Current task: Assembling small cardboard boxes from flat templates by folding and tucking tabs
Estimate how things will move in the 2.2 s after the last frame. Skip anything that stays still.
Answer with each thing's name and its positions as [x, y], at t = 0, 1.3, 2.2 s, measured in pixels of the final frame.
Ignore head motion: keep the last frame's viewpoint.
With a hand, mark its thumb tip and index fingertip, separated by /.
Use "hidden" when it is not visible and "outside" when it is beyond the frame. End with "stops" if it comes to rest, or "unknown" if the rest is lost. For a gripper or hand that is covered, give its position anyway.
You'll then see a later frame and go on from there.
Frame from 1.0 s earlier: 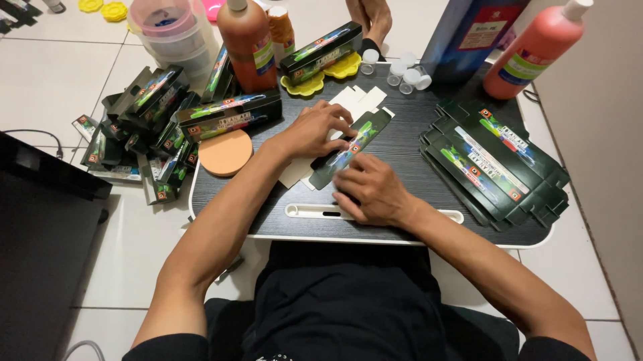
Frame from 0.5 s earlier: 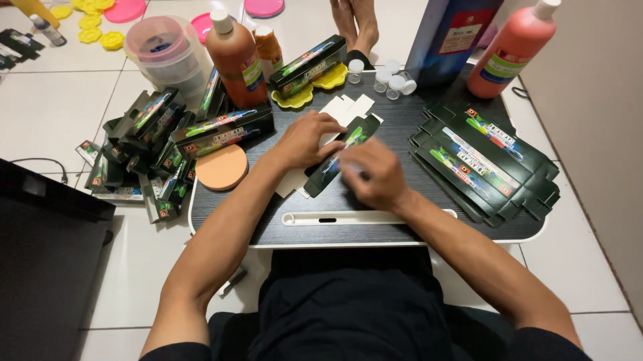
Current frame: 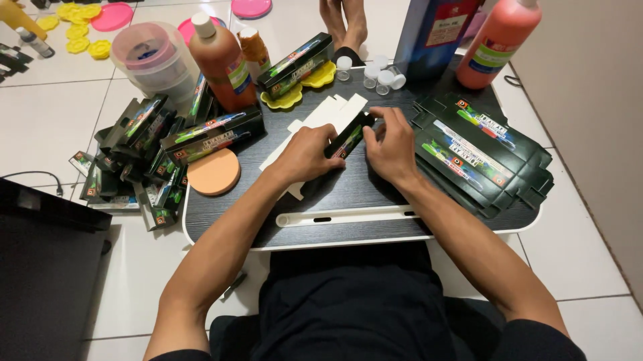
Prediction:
left hand: [344, 163]/[334, 143] [329, 157]/[321, 144] [323, 144]/[321, 133]
right hand: [367, 128]/[370, 109] [351, 125]/[362, 85] [341, 148]/[338, 132]

